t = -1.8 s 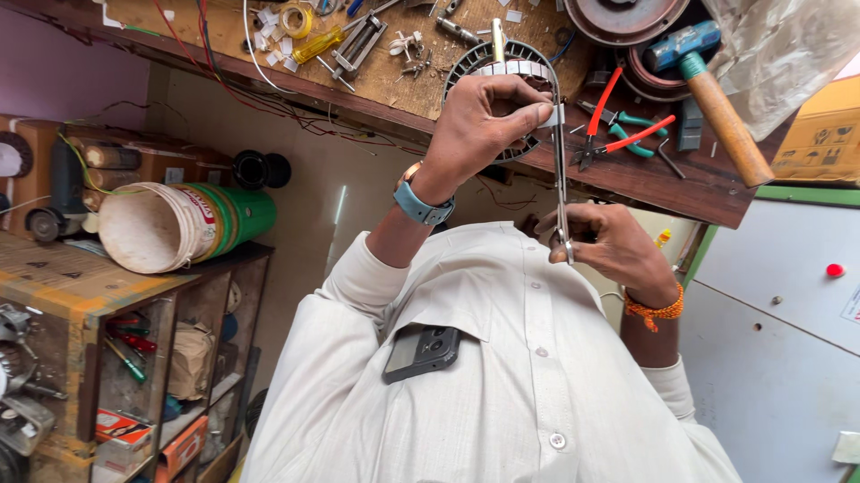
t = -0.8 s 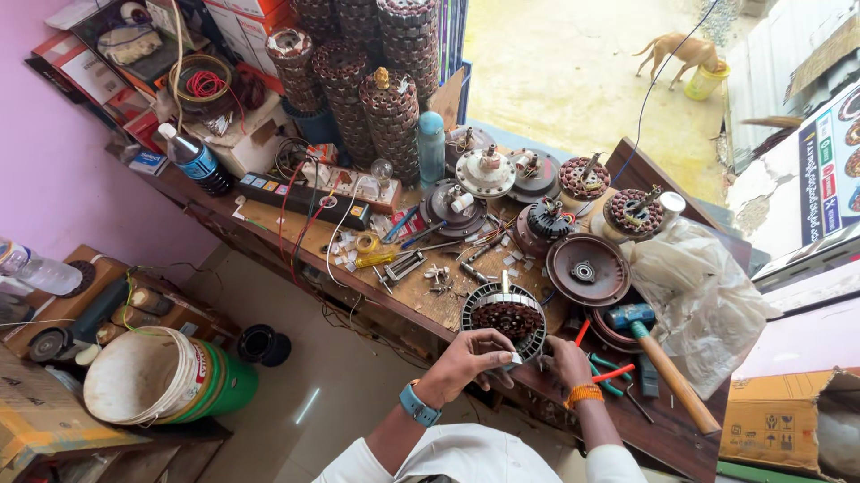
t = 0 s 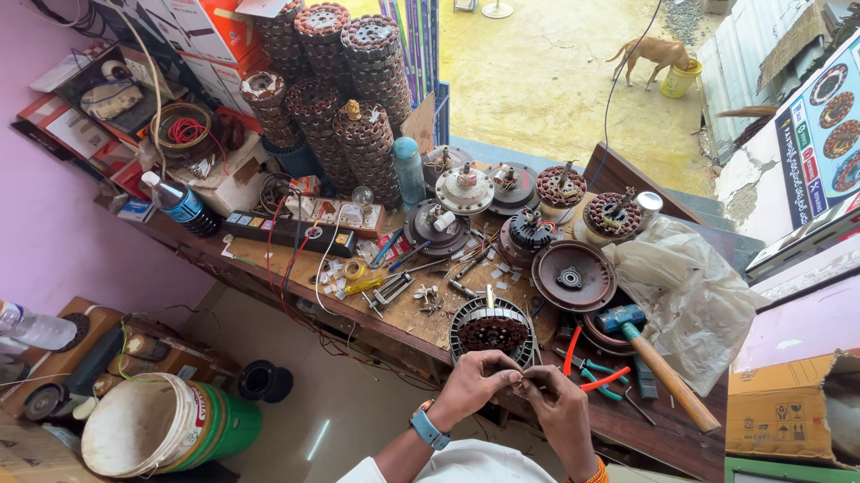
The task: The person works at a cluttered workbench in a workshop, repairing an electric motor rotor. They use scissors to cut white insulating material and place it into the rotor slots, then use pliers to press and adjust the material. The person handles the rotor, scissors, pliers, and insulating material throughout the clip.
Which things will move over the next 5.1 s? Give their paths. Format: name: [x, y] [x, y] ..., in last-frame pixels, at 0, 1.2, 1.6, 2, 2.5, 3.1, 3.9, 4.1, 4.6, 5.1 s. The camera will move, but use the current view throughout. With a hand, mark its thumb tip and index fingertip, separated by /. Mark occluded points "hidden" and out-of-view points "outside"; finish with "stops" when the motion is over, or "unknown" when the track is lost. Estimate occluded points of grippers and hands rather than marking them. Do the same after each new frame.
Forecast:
small white insulation piece: [520, 380] [533, 361] [540, 362] [529, 372] [532, 368] [530, 358] [527, 378] [526, 384] [523, 399] hidden
left hand: [518, 375]/[518, 373] [536, 364]/[537, 356] [530, 365]/[536, 355] [529, 374]/[530, 371] [529, 371]/[530, 369] [524, 361]/[523, 354] [523, 380]/[526, 358] [524, 391]/[524, 377] [519, 423]/[519, 385] [504, 354]/[506, 320]
right hand: [523, 383]/[525, 373] [543, 368]/[540, 362] [542, 369]/[543, 357] [530, 380]/[536, 370] [533, 379]/[540, 366] [537, 363]/[535, 353] [534, 367]/[530, 366] [530, 385]/[529, 389] [532, 396]/[533, 391] [518, 339]/[519, 338]

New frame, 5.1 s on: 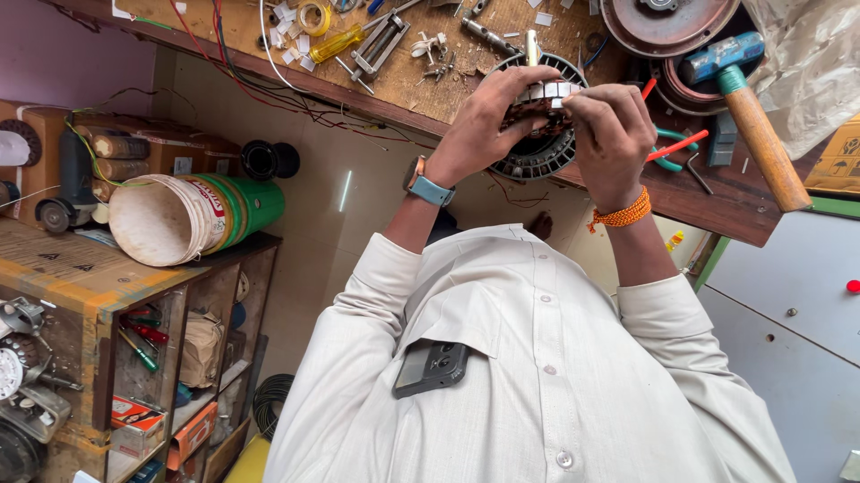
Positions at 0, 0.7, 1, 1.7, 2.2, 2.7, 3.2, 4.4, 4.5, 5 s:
copper-wound motor rotor with shaft: [540, 102] [539, 99] [537, 98] [527, 100] [537, 117] [548, 146] [544, 144] [554, 134] [553, 133] [558, 128]
left hand: [544, 122]/[555, 70] [551, 111]/[564, 83] [554, 121]/[561, 89] [566, 122]/[580, 85] [554, 165]/[542, 104] [552, 181]/[537, 144] [553, 180]/[537, 151] [553, 189]/[543, 154] [551, 194]/[540, 159] [540, 189]/[528, 153]
right hand: [569, 98]/[572, 98] [568, 110]/[570, 102] [571, 120]/[570, 114] [588, 124]/[571, 112] [554, 144]/[574, 103] [545, 180]/[564, 143] [546, 177]/[565, 151] [548, 185]/[568, 146] [543, 189]/[564, 151] [541, 191]/[561, 149]

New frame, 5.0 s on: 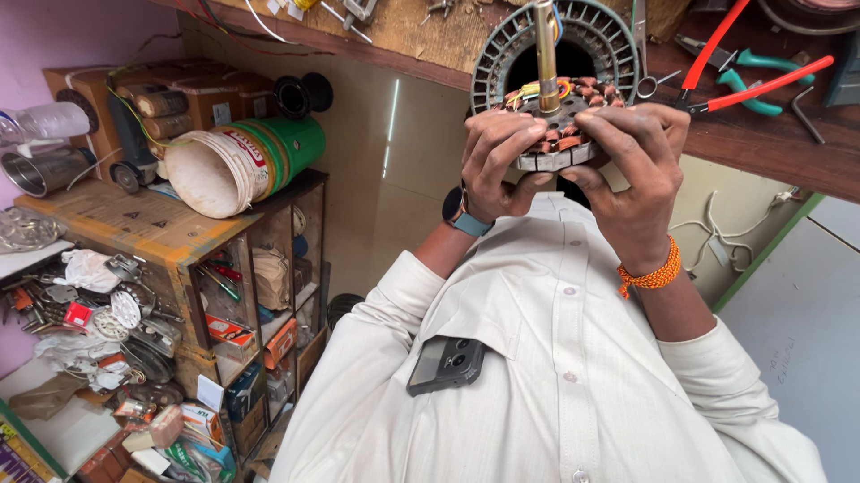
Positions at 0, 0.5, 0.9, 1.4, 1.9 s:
copper-wound motor rotor with shaft: [554, 126] [566, 121] [574, 115] [561, 114] [579, 98]
left hand: [553, 171]/[538, 127] [568, 157]/[552, 117] [567, 149]/[553, 109] [570, 152]/[555, 110] [608, 112]/[570, 48]
right hand: [554, 173]/[584, 115] [564, 150]/[596, 108] [703, 63]/[700, 53] [607, 24]/outside [846, 99]/outside

